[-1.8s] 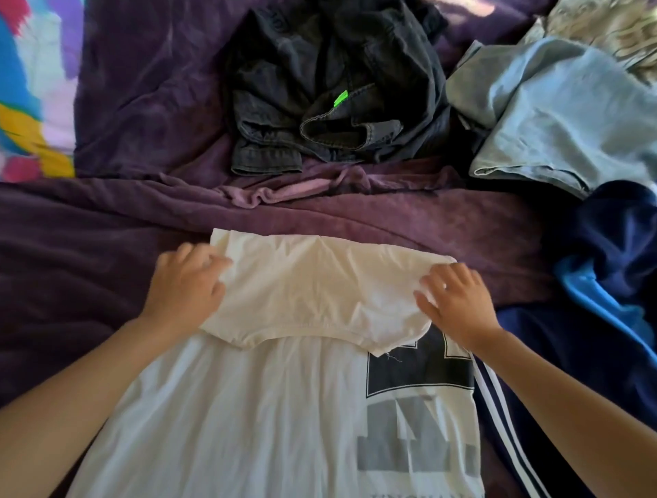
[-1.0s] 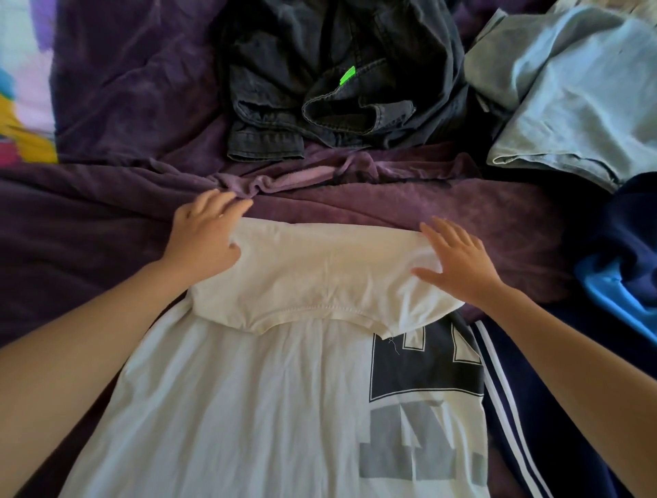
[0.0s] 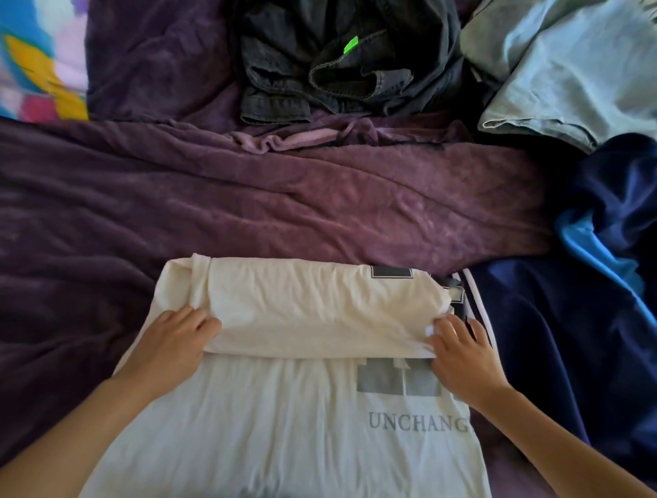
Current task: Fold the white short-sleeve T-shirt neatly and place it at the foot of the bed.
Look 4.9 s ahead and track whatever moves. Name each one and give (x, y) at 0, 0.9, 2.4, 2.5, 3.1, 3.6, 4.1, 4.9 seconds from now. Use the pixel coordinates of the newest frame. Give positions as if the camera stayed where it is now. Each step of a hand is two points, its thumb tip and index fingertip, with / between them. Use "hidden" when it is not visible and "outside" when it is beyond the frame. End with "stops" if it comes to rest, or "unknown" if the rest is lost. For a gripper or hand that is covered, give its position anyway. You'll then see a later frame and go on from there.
white printed T-shirt: (303, 370) (301, 362) (299, 318) (300, 303) (296, 334) (293, 348) (290, 347) (288, 342)
left hand: (187, 344)/(208, 336) (163, 248)/(164, 233) (228, 198)/(216, 199) (221, 197)/(210, 196) (188, 323)/(202, 321) (159, 364)/(177, 361) (222, 324)/(219, 289) (284, 385)/(278, 345)
right hand: (438, 359)/(442, 343) (465, 263)/(471, 258) (442, 226)/(449, 230) (446, 229)/(453, 233) (437, 355)/(423, 346) (436, 388)/(423, 382) (395, 352)/(405, 328) (411, 392)/(426, 368)

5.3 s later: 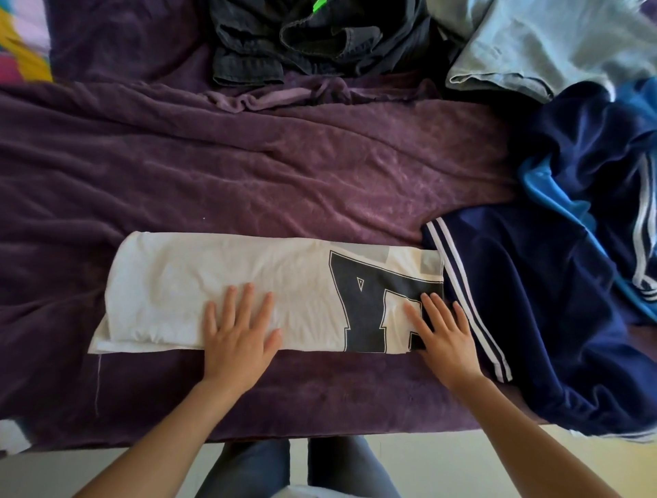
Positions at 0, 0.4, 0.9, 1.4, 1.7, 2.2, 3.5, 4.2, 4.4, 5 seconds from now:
white printed T-shirt: (275, 295) (275, 294) (225, 286) (197, 288) (192, 288) (199, 288) (410, 223) outside outside outside
left hand: (274, 331)/(264, 298) (275, 330)/(265, 297) (229, 295)/(234, 276) (185, 292)/(151, 267) (112, 317)/(72, 282) (185, 369)/(169, 288) (308, 214)/(348, 193) outside outside outside
right hand: (424, 368)/(412, 304) (428, 351)/(410, 299) (262, 258)/(264, 270) (234, 312)/(243, 283) (230, 356)/(225, 295) (255, 351)/(225, 292) (517, 263)/(522, 249) outside outside outside

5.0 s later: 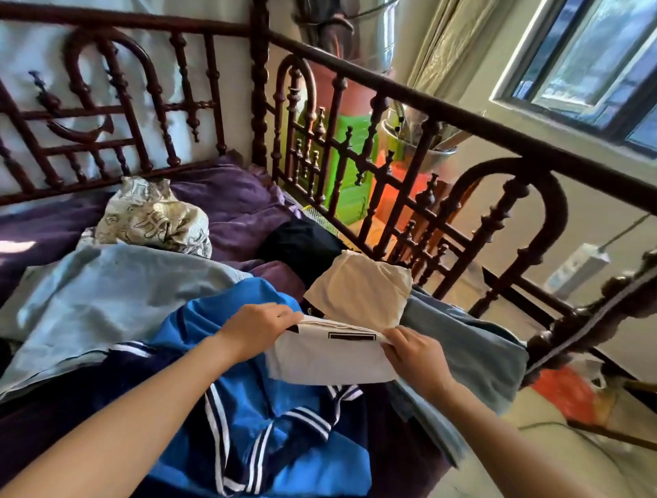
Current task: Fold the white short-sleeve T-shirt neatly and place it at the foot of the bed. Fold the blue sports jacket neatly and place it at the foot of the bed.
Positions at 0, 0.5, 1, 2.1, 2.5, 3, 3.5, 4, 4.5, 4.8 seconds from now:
white printed T-shirt: (331, 352) (370, 256) (367, 271) hidden hidden (333, 277) stops
blue sports jacket with navy sleeves: (251, 395) (251, 395) (251, 395) (251, 395) (251, 395) (251, 395) (251, 395) (251, 395) (212, 363) (165, 396)
left hand: (280, 325)/(301, 316) (321, 267)/(337, 255) (297, 318)/(303, 291) unknown
right hand: (383, 337)/(387, 340) (386, 280)/(386, 278) (357, 296)/(356, 284) outside outside outside/(163, 466) (126, 406)/(128, 369) (77, 429)/(72, 382) (135, 364)/(129, 355) (125, 306)/(124, 293)

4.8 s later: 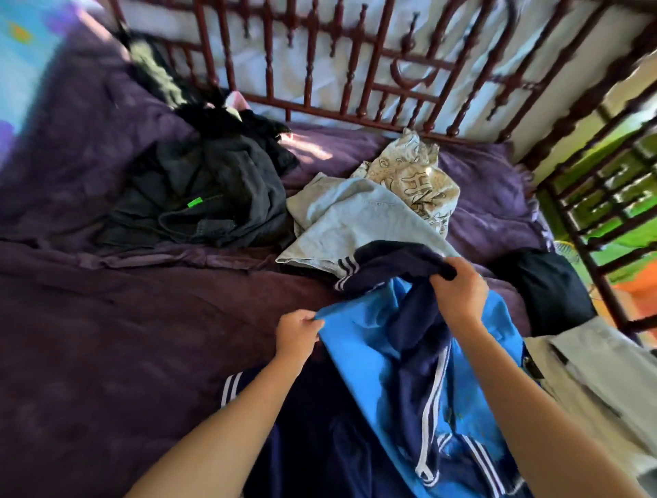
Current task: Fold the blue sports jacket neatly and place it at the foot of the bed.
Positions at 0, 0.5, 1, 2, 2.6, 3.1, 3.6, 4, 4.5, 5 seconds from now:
blue sports jacket with navy sleeves: (416, 365) (282, 314) outside (20, 377) (44, 358) (4, 376) outside outside outside outside
left hand: (324, 323)/(326, 326) (30, 111)/(19, 75) outside (100, 458)/(100, 422) (129, 368)/(119, 376) outside outside outside outside outside
right hand: (436, 273)/(436, 259) (539, 110)/(555, 78) (67, 352)/(112, 320) (219, 473)/(234, 457) (227, 412)/(242, 384) (213, 381)/(218, 374) (211, 384)/(220, 373) (174, 411)/(181, 399) (128, 363)/(127, 362) (121, 248)/(133, 259)

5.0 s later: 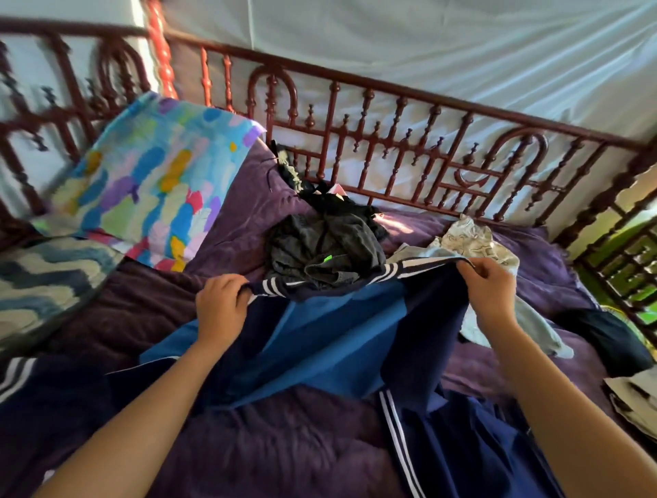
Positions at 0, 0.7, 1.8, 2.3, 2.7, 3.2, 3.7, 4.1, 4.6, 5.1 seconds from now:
blue sports jacket with navy sleeves: (313, 339) (390, 304) (358, 386) (315, 401) (293, 401) (292, 383) (296, 355) (305, 278) (327, 208) (324, 225)
left hand: (243, 296)/(242, 289) (298, 146)/(295, 151) (300, 357)/(305, 347) (224, 460)/(218, 453) (206, 477)/(216, 443) (216, 430)/(215, 431) (192, 365)/(193, 356) (199, 170)/(193, 160) outside outside
right hand: (459, 260)/(457, 266) (561, 195)/(558, 201) (331, 364)/(326, 357) (279, 346)/(280, 360) (247, 344)/(233, 339) (262, 335)/(238, 334) (293, 269)/(296, 262) (396, 156)/(399, 156) (545, 2)/outside (500, 14)/(539, 2)

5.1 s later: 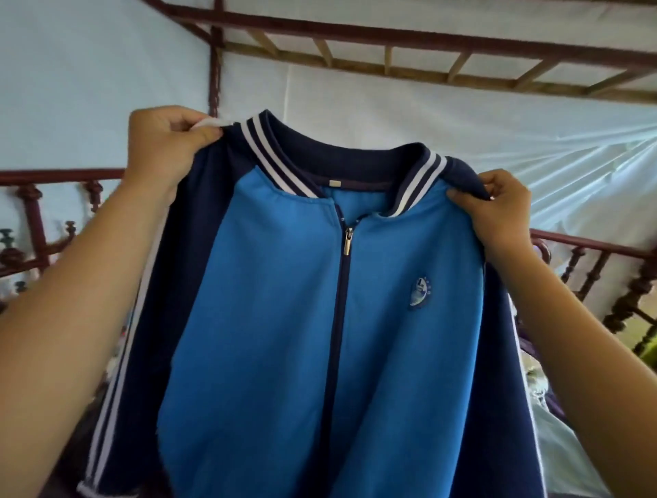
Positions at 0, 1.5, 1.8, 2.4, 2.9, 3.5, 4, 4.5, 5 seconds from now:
blue sports jacket with navy sleeves: (323, 339) (302, 427) (301, 429) (301, 438) (282, 462) (273, 488) (273, 488) (280, 470) (330, 431)
left hand: (222, 130)/(229, 124) (219, 488)/(199, 479) (227, 489)/outside (192, 459)/(182, 465) (133, 479)/(127, 480) outside outside/(328, 497) (361, 491)/(349, 475) outside/(389, 486)
right hand: (447, 190)/(469, 188) outside outside outside outside outside outside outside/(414, 493) (583, 489)/(588, 489)

